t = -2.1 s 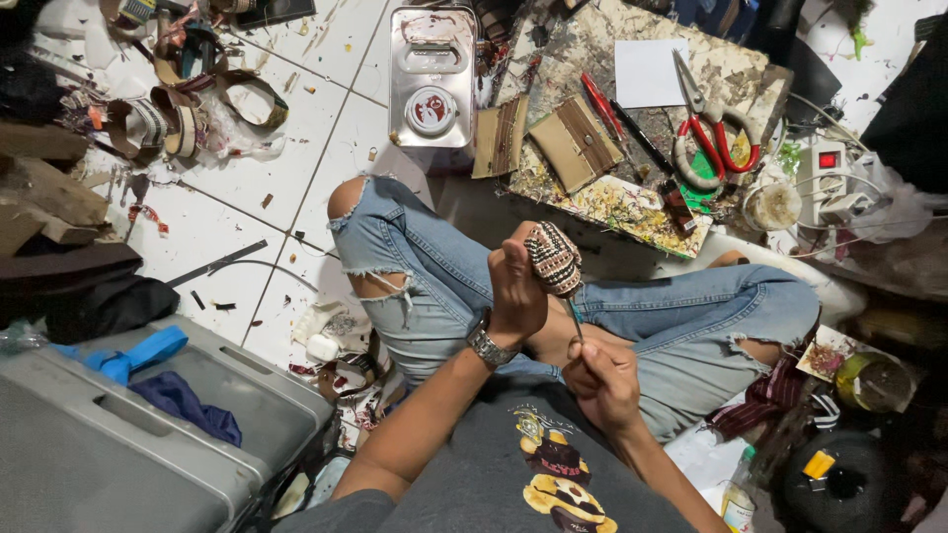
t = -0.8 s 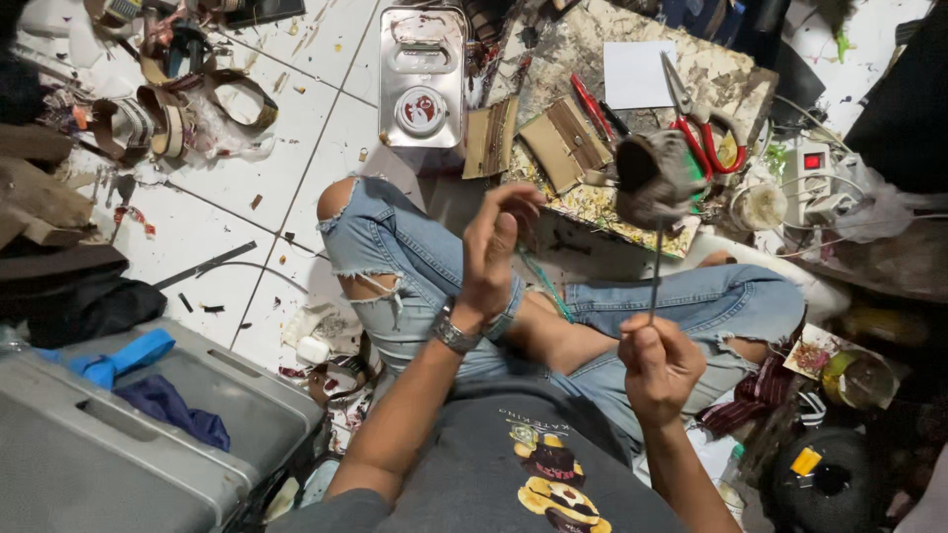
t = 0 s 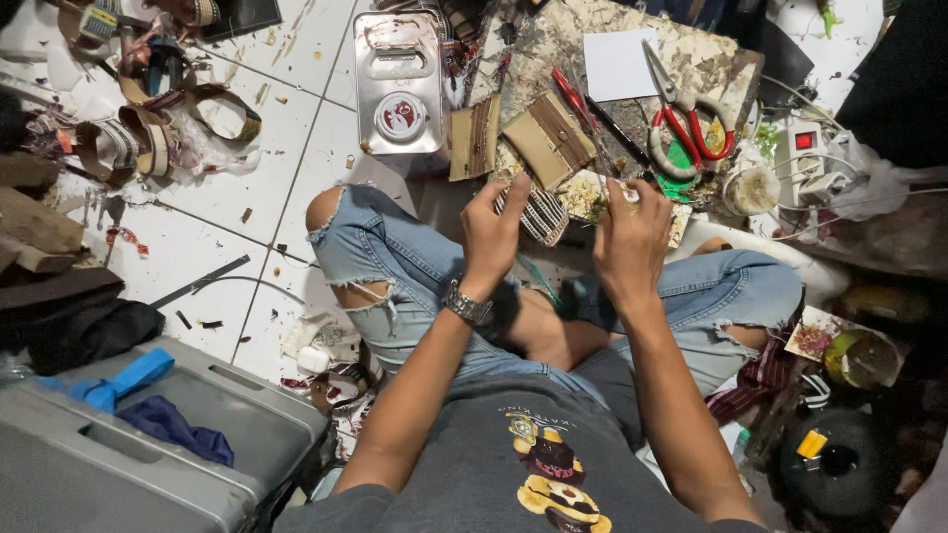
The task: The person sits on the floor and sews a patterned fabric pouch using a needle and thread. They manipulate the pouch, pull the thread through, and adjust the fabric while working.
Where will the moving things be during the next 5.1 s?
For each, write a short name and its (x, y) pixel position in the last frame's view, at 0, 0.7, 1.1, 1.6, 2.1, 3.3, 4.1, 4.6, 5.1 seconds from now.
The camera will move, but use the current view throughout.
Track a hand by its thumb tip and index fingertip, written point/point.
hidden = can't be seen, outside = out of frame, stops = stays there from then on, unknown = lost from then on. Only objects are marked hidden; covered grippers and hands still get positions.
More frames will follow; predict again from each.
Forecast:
patterned woven fabric pouch: (536, 212) (575, 250) (563, 262) (571, 263) (542, 251) (553, 265) (549, 239) (538, 244) (530, 233)
left hand: (526, 182)/(521, 199) (543, 230)/(557, 244) (534, 237)/(555, 244) (555, 246)/(555, 242) (525, 222)/(542, 220) (489, 277)/(559, 249) (534, 215)/(540, 212) (533, 220)/(546, 217) (504, 209)/(527, 188)
right hand: (607, 214)/(610, 180) (593, 220)/(583, 215) (589, 229)/(585, 229) (580, 216)/(586, 223) (580, 243)/(566, 224) (564, 270)/(568, 229) (542, 269)/(622, 216) (531, 275)/(564, 208) (573, 255)/(613, 211)

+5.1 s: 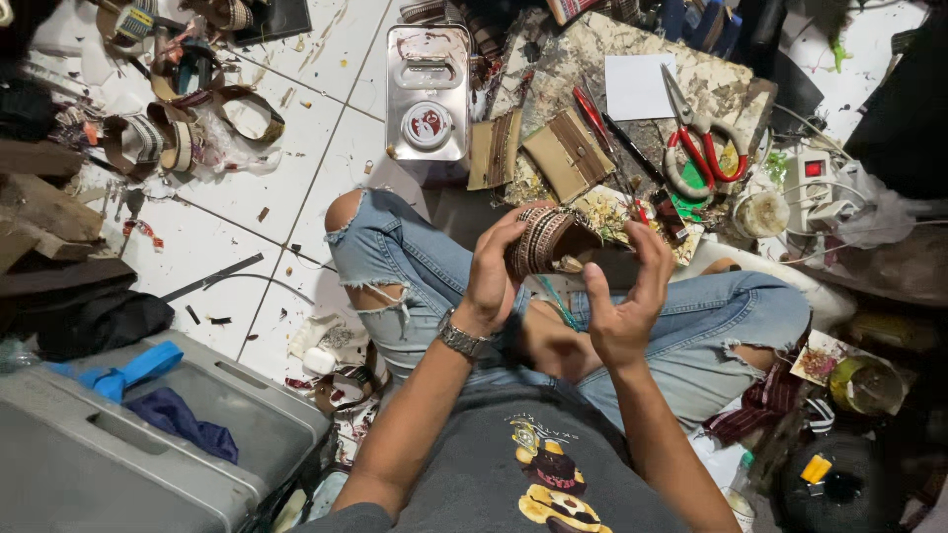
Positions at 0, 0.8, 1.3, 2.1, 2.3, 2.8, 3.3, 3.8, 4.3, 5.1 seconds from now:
patterned woven fabric pouch: (551, 241) (571, 283) (599, 306) (595, 297) (565, 275) (529, 240) (519, 224) (529, 242) (543, 264) (555, 258)
thin metal tool with red handle: (630, 195) (630, 195) (630, 195) (630, 195) (630, 195) (627, 187) (589, 286) (605, 311) (607, 316) (581, 313)
left hand: (527, 218)/(550, 198) (554, 267)/(577, 250) (597, 301)/(610, 273) (590, 296)/(598, 264) (537, 243)/(559, 236) (490, 206)/(517, 207) (477, 195)/(507, 196) (494, 229)/(517, 208) (517, 261)/(539, 234) (524, 245)/(544, 231)
right hand: (592, 264)/(634, 223) (586, 272)/(587, 256) (600, 276)/(614, 283) (585, 291)/(605, 265) (593, 299)/(592, 243) (625, 215)/(636, 207) (635, 324)/(623, 330) (635, 335)/(629, 349) (629, 335)/(629, 358) (595, 323)/(591, 362)

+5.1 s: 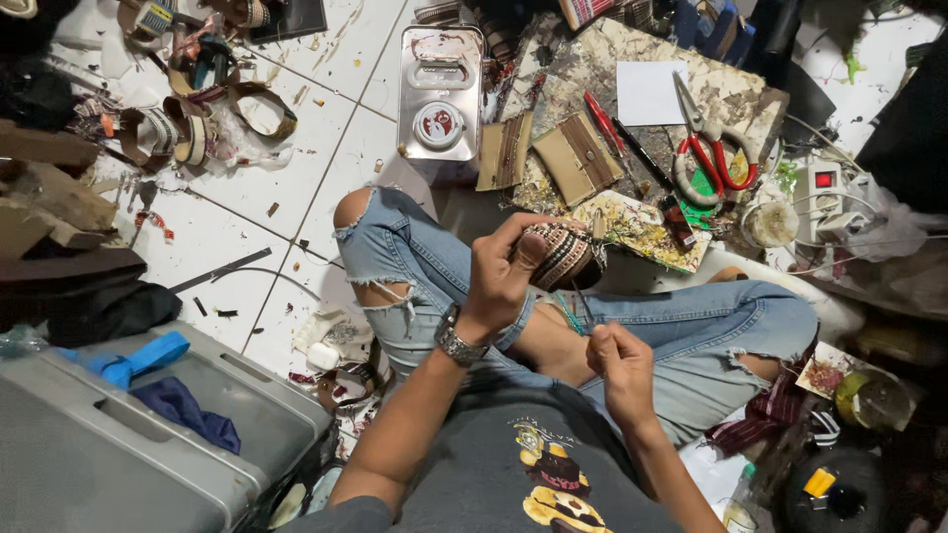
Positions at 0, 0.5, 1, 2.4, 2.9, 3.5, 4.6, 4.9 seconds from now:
patterned woven fabric pouch: (564, 256) (559, 252) (569, 266) (566, 271) (568, 271) (573, 273) (579, 279) (577, 285)
thin metal tool with red handle: (588, 314) (611, 311) (606, 314) stops
left hand: (534, 242)/(554, 230) (541, 244)/(568, 223) (557, 255)/(561, 236) (529, 264)/(559, 240) (534, 263)/(561, 238) (552, 265)/(569, 241) (559, 279)/(548, 289) (553, 288)/(594, 241)
right hand: (602, 324)/(596, 364) (626, 340)/(624, 318) (618, 342)/(616, 319) (618, 346)/(620, 329) (619, 345)/(620, 326) (618, 344)/(621, 324) (603, 339)/(607, 321) (615, 335)/(611, 321)

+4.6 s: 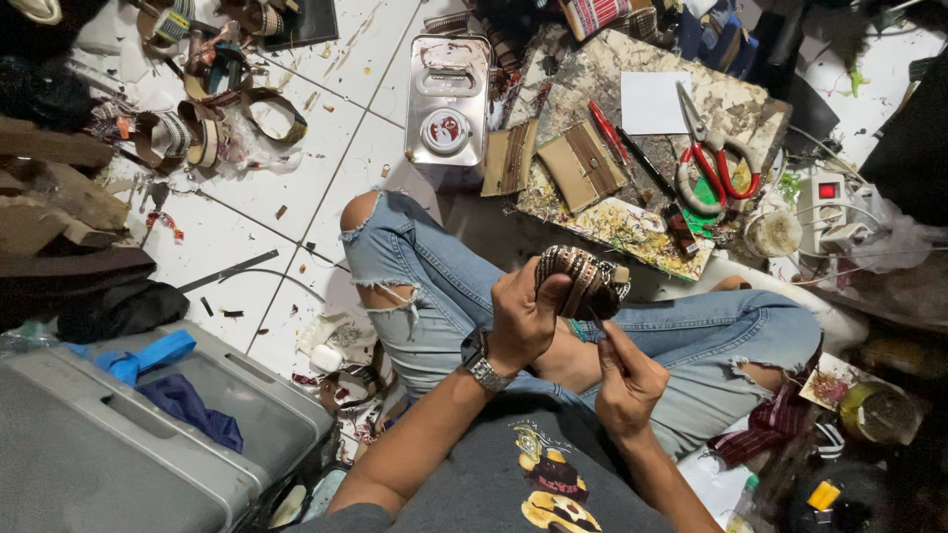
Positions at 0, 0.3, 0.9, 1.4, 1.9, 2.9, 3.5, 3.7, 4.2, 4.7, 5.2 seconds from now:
thin metal tool with red handle: (601, 324) (606, 324) (608, 323) (584, 333) (604, 318) (610, 322) (609, 318) (611, 317) (594, 325) (609, 321) (588, 334)
left hand: (561, 282)/(550, 293) (555, 289)/(596, 245) (569, 287)/(590, 256) (559, 272)/(592, 251) (571, 262)/(582, 247) (563, 277)/(589, 257) (558, 270)/(585, 253) (562, 265)/(586, 253) (572, 267)/(600, 261) (557, 263)/(587, 256) (557, 270)/(590, 269)
right hand: (604, 344)/(609, 326) (617, 339)/(613, 325) (619, 340)/(613, 324) (591, 354)/(571, 341) (615, 341)/(616, 325) (620, 340)/(619, 330) (625, 336)/(620, 326) (623, 337)/(619, 326) (601, 343)/(584, 333) (619, 340)/(616, 325) (597, 353)/(578, 350)

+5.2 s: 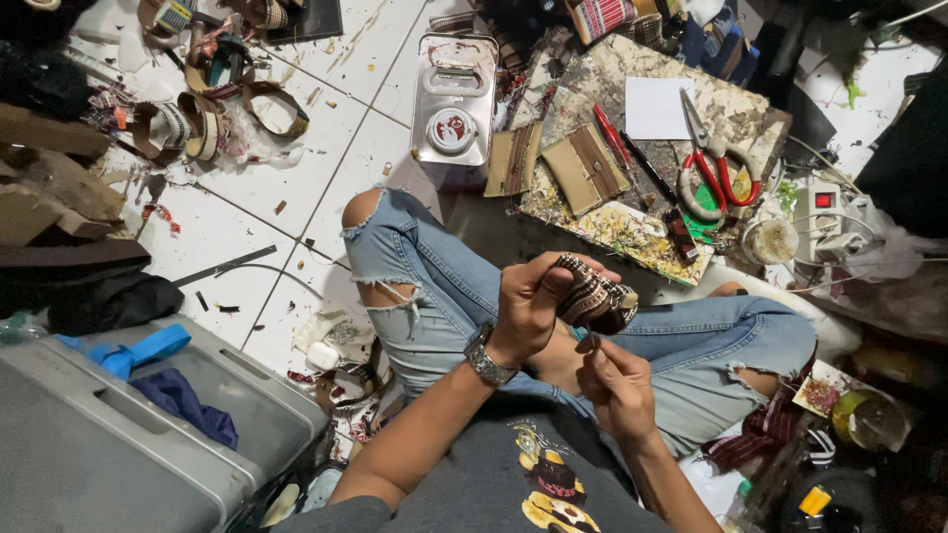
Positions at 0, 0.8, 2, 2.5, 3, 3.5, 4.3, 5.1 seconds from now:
patterned woven fabric pouch: (595, 296) (583, 288) (579, 290) (579, 289) (583, 295) (571, 293) (570, 283) (575, 258)
thin metal tool with red handle: (590, 336) (613, 326) (608, 333) (607, 332) (594, 333) (604, 329) (599, 320) (599, 311)
left hand: (565, 271)/(596, 271) (570, 266)/(596, 263) (554, 267)/(583, 261) (553, 266)/(582, 263) (557, 266)/(584, 268) (555, 260)/(580, 263) (559, 250)/(580, 254) (547, 224)/(540, 225)
right hand: (598, 355)/(578, 352) (623, 350)/(617, 334) (617, 354)/(601, 341) (617, 353)/(600, 341) (605, 358)/(587, 355) (615, 352)/(597, 345) (614, 343)/(594, 338) (612, 339)/(608, 319)

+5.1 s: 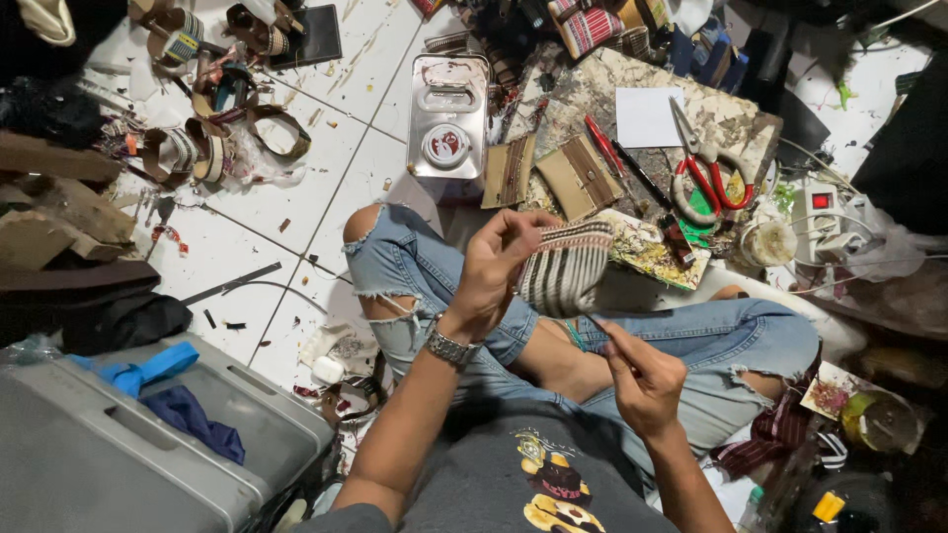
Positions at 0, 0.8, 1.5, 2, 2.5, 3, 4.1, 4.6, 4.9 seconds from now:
patterned woven fabric pouch: (566, 266) (554, 250) (559, 283) (564, 285) (586, 312) (558, 304) (551, 299) stops
thin metal tool with red handle: (595, 318) (583, 322) (587, 331) (596, 333) (600, 335) (603, 338) (601, 330) stops
left hand: (537, 235)/(531, 236) (558, 258)/(568, 209) (573, 277)/(570, 271) (585, 282)/(580, 274) (572, 303)/(599, 257) (564, 284)/(570, 260) (551, 273)/(560, 256) stops
right hand: (609, 345)/(605, 326) (600, 344)/(597, 328) (597, 352)/(595, 340) (603, 350)/(601, 337) (615, 363)/(601, 361) (611, 356)/(593, 349) stops

